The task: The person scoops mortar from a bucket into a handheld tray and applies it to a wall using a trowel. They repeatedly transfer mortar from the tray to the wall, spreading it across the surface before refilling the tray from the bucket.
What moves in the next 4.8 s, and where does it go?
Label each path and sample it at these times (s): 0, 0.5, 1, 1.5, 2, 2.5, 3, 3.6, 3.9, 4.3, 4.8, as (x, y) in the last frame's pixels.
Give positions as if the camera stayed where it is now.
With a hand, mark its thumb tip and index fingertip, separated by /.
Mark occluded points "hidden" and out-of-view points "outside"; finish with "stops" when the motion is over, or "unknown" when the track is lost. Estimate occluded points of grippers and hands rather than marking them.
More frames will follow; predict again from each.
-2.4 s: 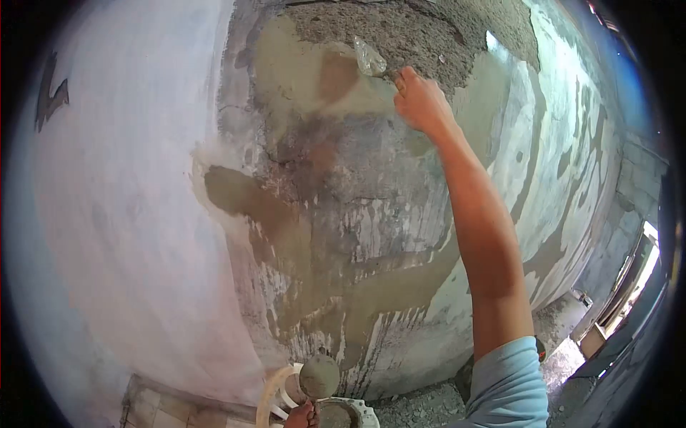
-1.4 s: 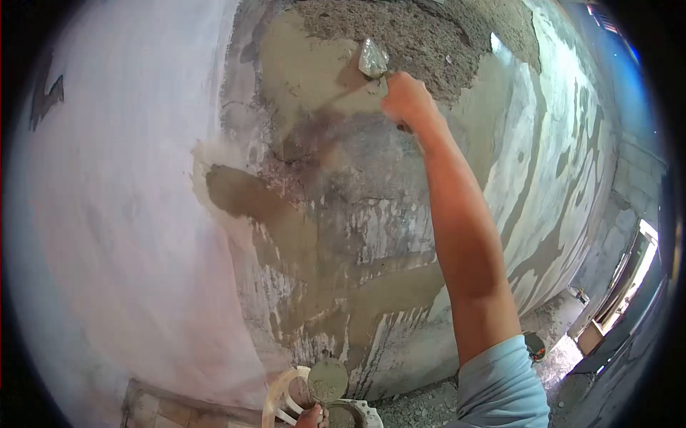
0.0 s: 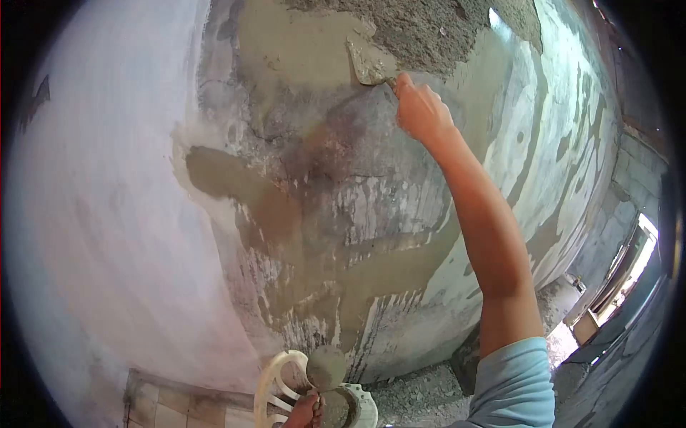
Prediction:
small pointed trowel with wooden handle: (369, 66) (387, 222) (337, 371) (333, 370) (363, 314) (402, 52) (373, 28) (391, 24) (368, 30) (370, 53) (360, 28)
wide oval mortar tray (scoop trowel): (326, 367) (314, 356) (312, 358) (312, 347) (327, 369) (317, 372) (301, 373) (314, 374) (314, 373) (326, 370) (322, 373)
left hand: (313, 393)/(321, 403) (304, 386)/(314, 394) (307, 388)/(313, 394) (316, 382)/(313, 377) (316, 399)/(326, 399) (304, 406)/(309, 412) (296, 405)/(295, 410) (307, 413)/(306, 406) (306, 408)/(308, 407) (317, 407)/(319, 410) (315, 408)/(316, 409)
right hand: (406, 102)/(407, 92) (412, 256)/(416, 242) (358, 387)/(349, 390) (348, 392)/(333, 397) (381, 342)/(354, 343) (433, 90)/(415, 88) (391, 59)/(396, 52) (414, 47)/(416, 44) (392, 56)/(397, 53) (407, 74)/(406, 64) (382, 56)/(385, 43)

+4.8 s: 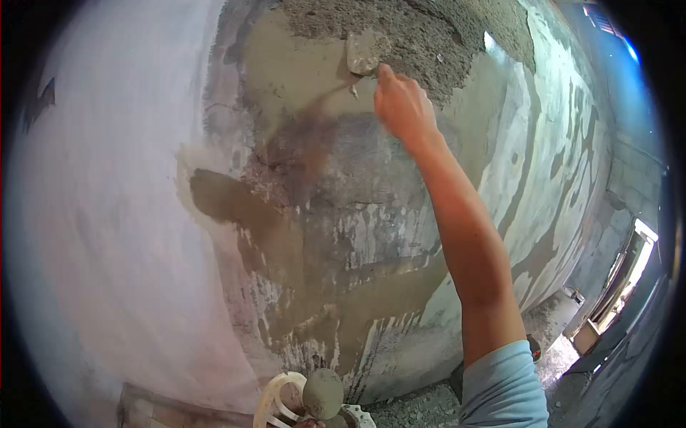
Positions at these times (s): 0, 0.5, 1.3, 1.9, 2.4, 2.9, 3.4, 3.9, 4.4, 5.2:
small pointed trowel with wooden handle: (362, 58) (385, 71) (385, 68) (392, 51) (312, 92) (395, 71) (279, 92) (345, 356) (328, 387) (343, 354)
wide oval mortar tray (scoop trowel): (323, 394) (332, 392) (316, 394) (321, 392) (318, 389) (318, 393) (297, 385) (295, 383) (314, 388) (303, 399)
left hand: outside (322, 426)/(324, 427) (307, 426)/outside (309, 423)/(313, 425) (308, 421)/outside (307, 425)/outside (289, 413)/(299, 419) (285, 413)/(297, 421) (306, 403)/(310, 412) (299, 425)/(294, 418)
right hand: (383, 86)/(386, 73) (421, 99)/(417, 89) (416, 96)/(414, 79) (415, 79)/(413, 69) (346, 121)/(339, 94) (413, 100)/(417, 82) (302, 125)/(306, 106) (348, 362)/(348, 356) (350, 398)/(343, 394) (355, 383)/(342, 386)

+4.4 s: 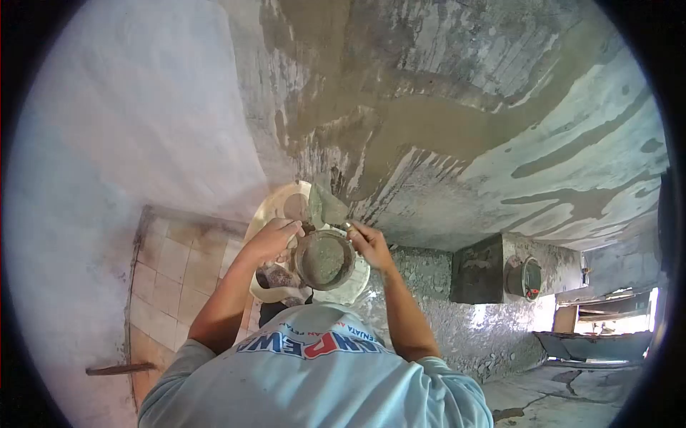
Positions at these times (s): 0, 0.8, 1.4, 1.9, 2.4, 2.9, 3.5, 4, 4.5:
small pointed trowel with wooden handle: (333, 210) (362, 172) hidden hidden hidden hidden hidden hidden hidden
wide oval mortar tray (scoop trowel): (315, 205) (301, 217) (282, 214) (265, 206) (288, 202) (293, 208) (297, 210) (303, 210) (309, 205)
left hand: (299, 223)/(301, 236) (286, 249)/(285, 238) (266, 252)/(276, 259) (253, 245)/(265, 249) (268, 244)/(278, 242) (274, 250)/(281, 253) (279, 249)/(285, 248) (281, 249)/(288, 246) (287, 244)/(293, 239)
right hand: (353, 231)/(347, 223) (363, 214)/(347, 213) unknown

